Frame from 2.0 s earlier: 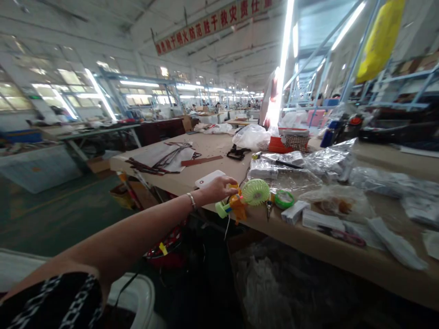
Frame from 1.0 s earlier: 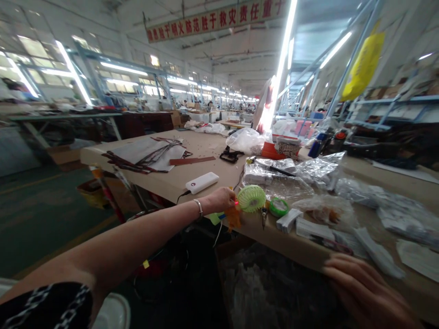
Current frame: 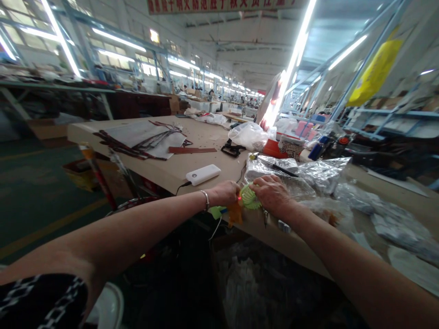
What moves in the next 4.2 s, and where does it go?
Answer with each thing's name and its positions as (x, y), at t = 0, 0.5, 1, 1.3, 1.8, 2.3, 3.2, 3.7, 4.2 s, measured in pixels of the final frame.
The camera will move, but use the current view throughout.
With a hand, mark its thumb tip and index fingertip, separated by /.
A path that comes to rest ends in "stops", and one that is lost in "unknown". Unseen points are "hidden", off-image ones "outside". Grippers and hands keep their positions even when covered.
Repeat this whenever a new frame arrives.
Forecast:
left hand: (236, 199)/(236, 202) (235, 199)/(237, 202) (238, 200)/(237, 201) (237, 200)/(236, 202) (238, 204)/(236, 200) (237, 207)/(237, 203) (237, 200)/(237, 202) (226, 194)/(226, 195) (230, 211)/(233, 206)
right hand: (255, 194)/(250, 191) (255, 193)/(251, 192) (253, 192)/(247, 186) (252, 192)/(248, 188) (252, 194)/(248, 189) (252, 194)/(249, 189) (252, 195)/(248, 187) (237, 198)/(238, 198) (237, 198)/(239, 201)

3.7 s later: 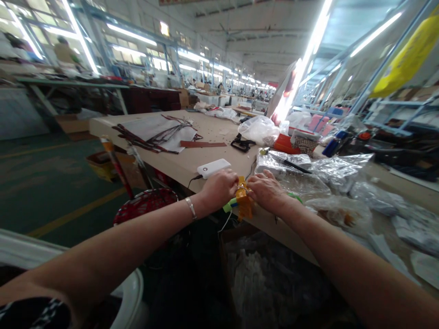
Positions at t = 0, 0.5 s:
left hand: (238, 187)/(237, 189) (240, 204)/(243, 199)

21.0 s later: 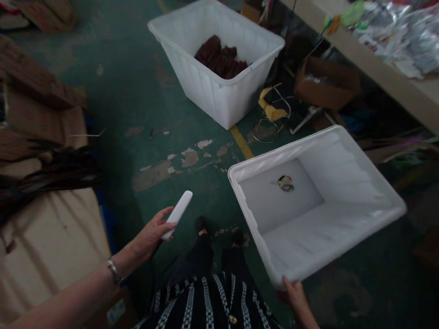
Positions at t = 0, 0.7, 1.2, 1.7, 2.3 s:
white power bank: (177, 214) (129, 243) (97, 271) outside outside
white plastic bin: hidden (235, 175) (202, 166) (122, 143) (58, 115)
left hand: (176, 224)/(174, 211) (132, 253)/(129, 240) (98, 284)/(98, 269) outside/(50, 326) outside

